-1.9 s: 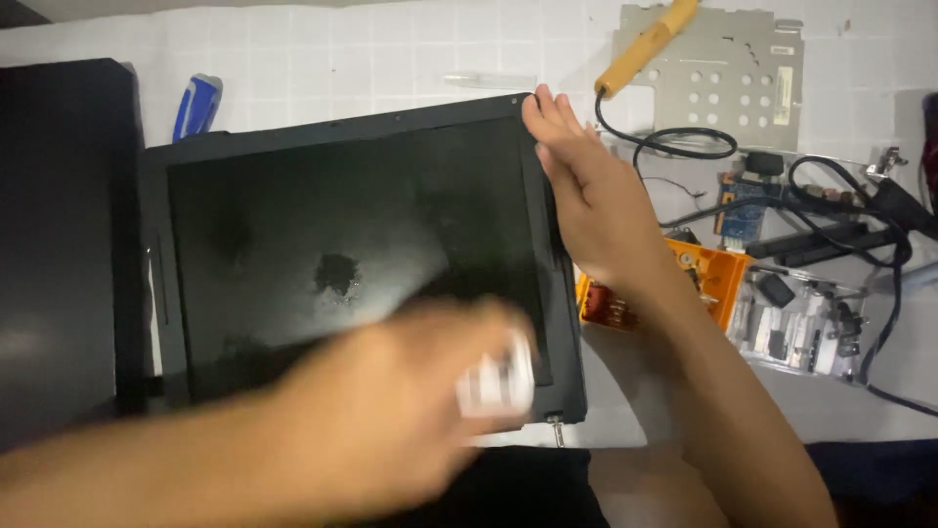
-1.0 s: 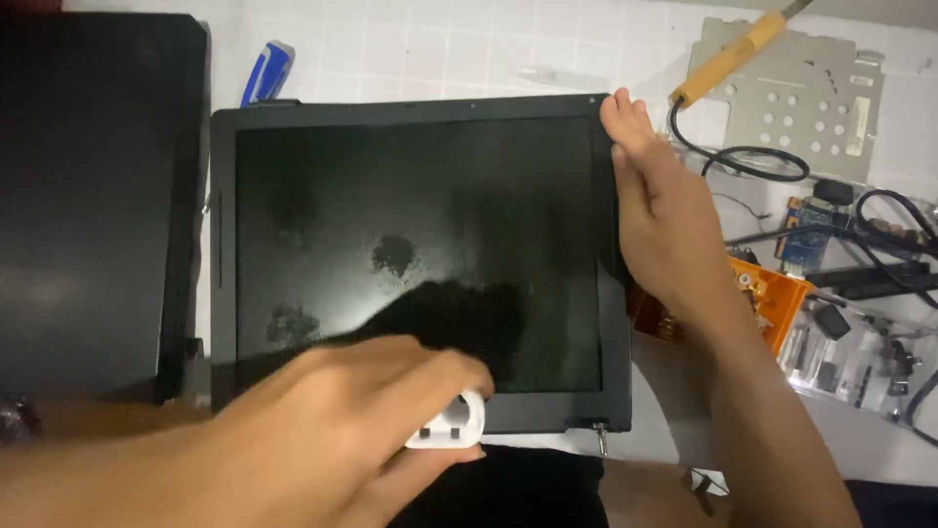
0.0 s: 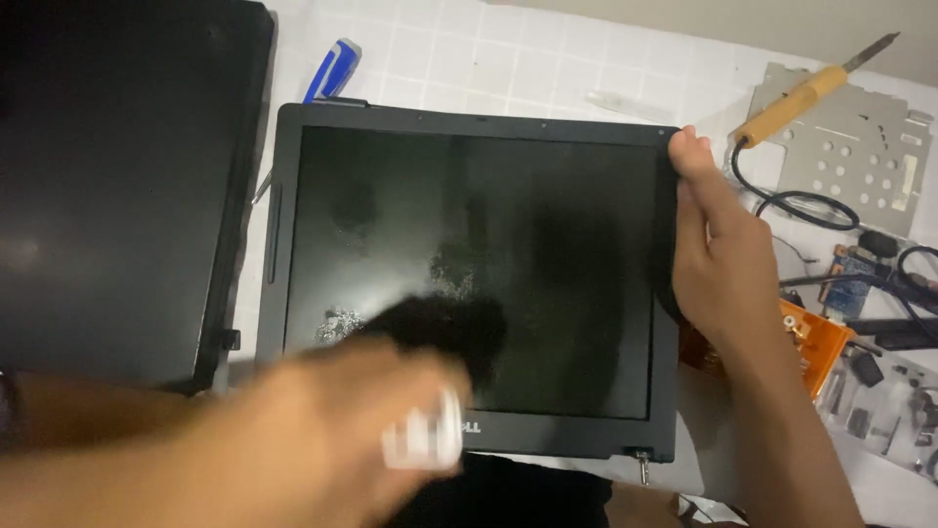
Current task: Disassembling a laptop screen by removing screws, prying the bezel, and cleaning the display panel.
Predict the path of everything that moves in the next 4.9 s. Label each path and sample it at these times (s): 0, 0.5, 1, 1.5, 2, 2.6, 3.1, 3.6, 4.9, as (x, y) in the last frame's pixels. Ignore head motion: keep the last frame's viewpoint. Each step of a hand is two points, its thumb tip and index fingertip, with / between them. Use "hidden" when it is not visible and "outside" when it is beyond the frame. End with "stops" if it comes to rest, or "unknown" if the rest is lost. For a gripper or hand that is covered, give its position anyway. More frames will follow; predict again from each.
white screen cleaning tool: (425, 431) (410, 302) (350, 259) (282, 196) (252, 145) (229, 371) (609, 431) (739, 496) (301, 416)
left hand: (431, 425)/(456, 387) (429, 347)/(408, 309) (377, 299)/(359, 268) (327, 251)/(297, 190) (291, 198)/(257, 140) (283, 331)/(236, 345) (648, 426)/(610, 378) (722, 466)/(704, 452) (361, 489)/(386, 406)

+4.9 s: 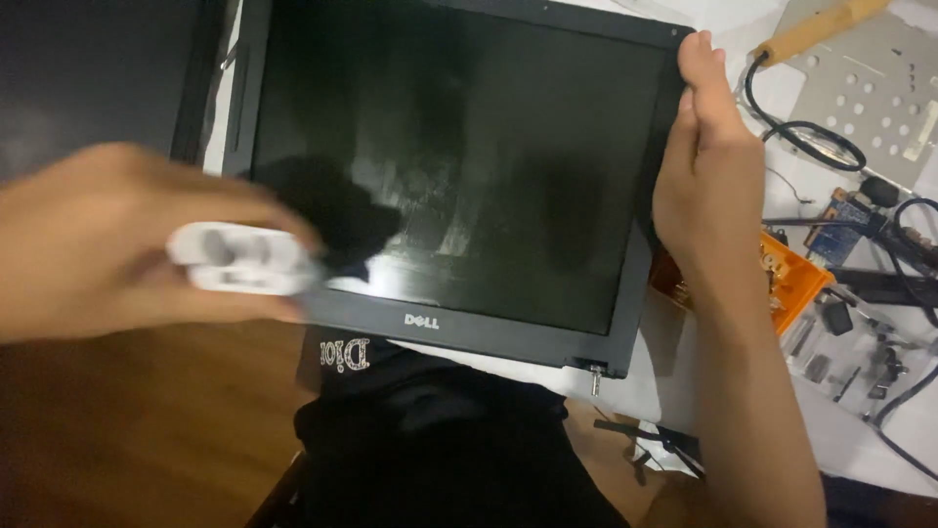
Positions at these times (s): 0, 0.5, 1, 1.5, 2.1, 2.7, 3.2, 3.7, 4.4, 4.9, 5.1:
white screen cleaning tool: (246, 260) (543, 371) (597, 333) (194, 188) (287, 134) (342, 177) (163, 288) outside (703, 236) (521, 120) (665, 155)
left hand: (304, 341)/(340, 269) (541, 409)/(577, 352) (578, 349)/(633, 309) (257, 258)/(292, 195) (395, 156)/(370, 137) (430, 177)/(396, 164) (246, 268)/(234, 265) outside (679, 243)/(655, 192) (571, 127)/(526, 112) (696, 163)/(667, 129)
right hand: (690, 103)/(695, 36) (693, 102)/(693, 39) (700, 111)/(694, 40) (696, 103)/(699, 39) (699, 99)/(703, 34) (694, 98)/(700, 38) (692, 99)/(697, 30) (691, 90)/(693, 34) (694, 94)/(693, 34) (700, 81)/(704, 40) (709, 65)/(707, 46)

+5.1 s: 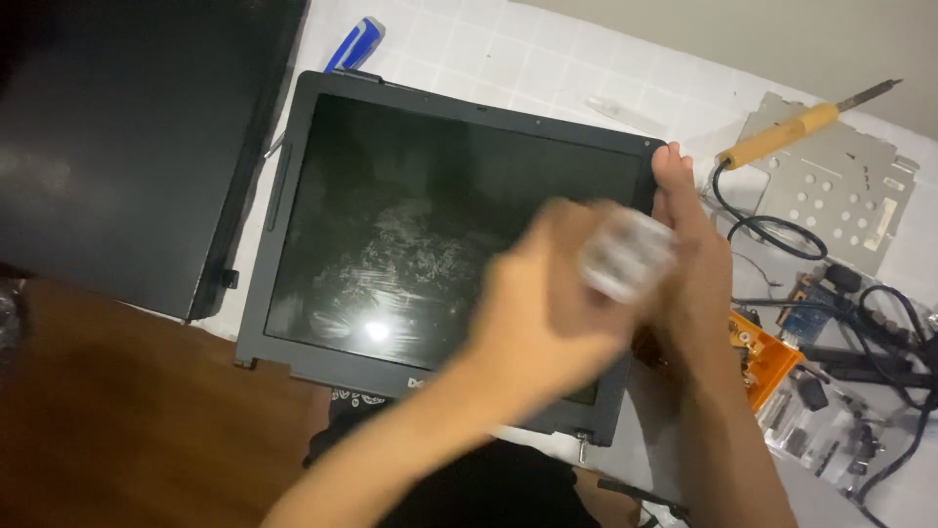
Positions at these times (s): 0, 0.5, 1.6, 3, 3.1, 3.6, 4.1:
white screen cleaning tool: (624, 255) (605, 224) (262, 99) (392, 78) (615, 128) (629, 379) (613, 437)
left hand: (648, 265)/(627, 233) (622, 222)/(591, 205) (324, 77)/(305, 94) (405, 73)/(415, 67) (638, 137)/(631, 132) (653, 392)/(649, 333) (635, 438)/(648, 391)
right hand: (666, 177)/(670, 153) (671, 177)/(683, 173) (670, 187)/(672, 139) (669, 193)/(672, 142) (669, 196)/(664, 151) (674, 197)/(666, 144) (684, 198)/(671, 145)

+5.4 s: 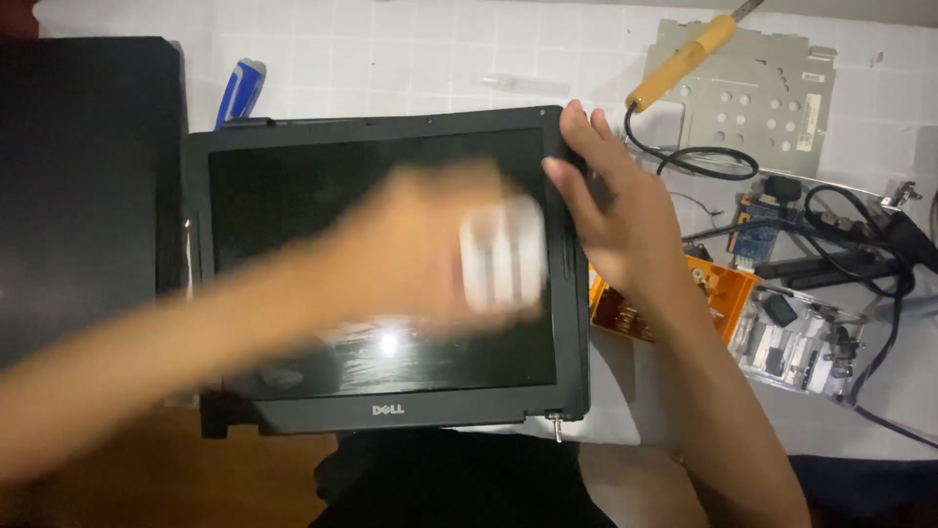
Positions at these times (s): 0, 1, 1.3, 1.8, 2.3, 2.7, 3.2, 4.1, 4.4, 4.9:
white screen cleaning tool: (501, 257) (490, 401) (408, 105) (406, 304) (412, 391) (380, 256) (383, 329) (327, 198) (278, 176) (238, 178)
left hand: (532, 292)/(515, 248) (503, 399)/(503, 343) (468, 174)/(438, 139) (457, 340)/(447, 293) (449, 407)/(450, 354) (427, 301)/(418, 264) (412, 360)/(401, 312) (363, 243)/(351, 216) (340, 239)/(315, 203) (301, 236)/(290, 186)

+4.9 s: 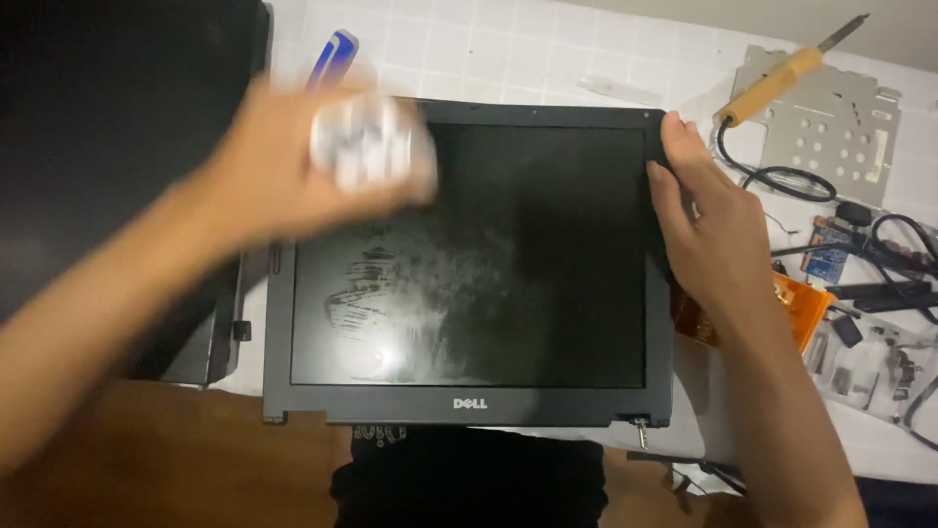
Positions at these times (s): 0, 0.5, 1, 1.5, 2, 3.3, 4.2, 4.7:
white screen cleaning tool: (369, 144) (341, 139) (280, 141) (263, 177) (247, 317) (615, 62) (460, 151) (626, 155)
left hand: (422, 211)/(417, 158) (394, 213)/(388, 162) (339, 205)/(326, 161) (321, 227)/(276, 223) (299, 370)/(279, 342) (659, 79)/(623, 76) (508, 131)/(496, 132) (667, 162)/(634, 163)
right hand: (659, 173)/(668, 116) (656, 174)/(660, 119) (655, 176)/(658, 123) (661, 167)/(671, 121) (660, 172)/(672, 121) (678, 184)/(693, 111) (688, 174)/(679, 115) (680, 169)/(671, 116)

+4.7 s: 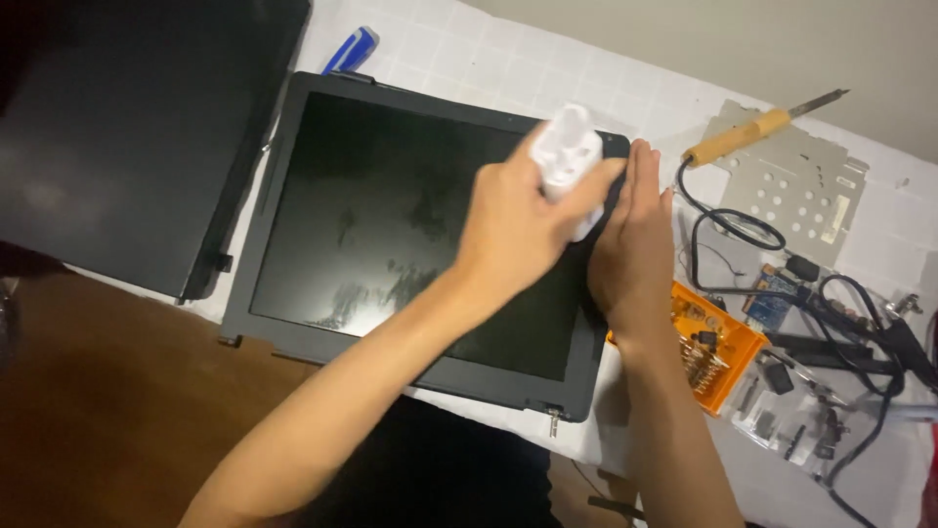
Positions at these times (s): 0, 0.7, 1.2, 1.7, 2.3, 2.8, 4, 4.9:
white screen cleaning tool: (567, 161) (512, 170) (591, 204) (402, 198) (478, 247) (277, 241) (465, 298) (565, 221)
left hand: (597, 171)/(577, 172) (551, 175)/(538, 168) (619, 217)/(588, 175) (458, 198)/(439, 190) (516, 251)/(489, 232) (346, 234)/(324, 237) (457, 264)/(472, 264) (522, 260)/(561, 206)

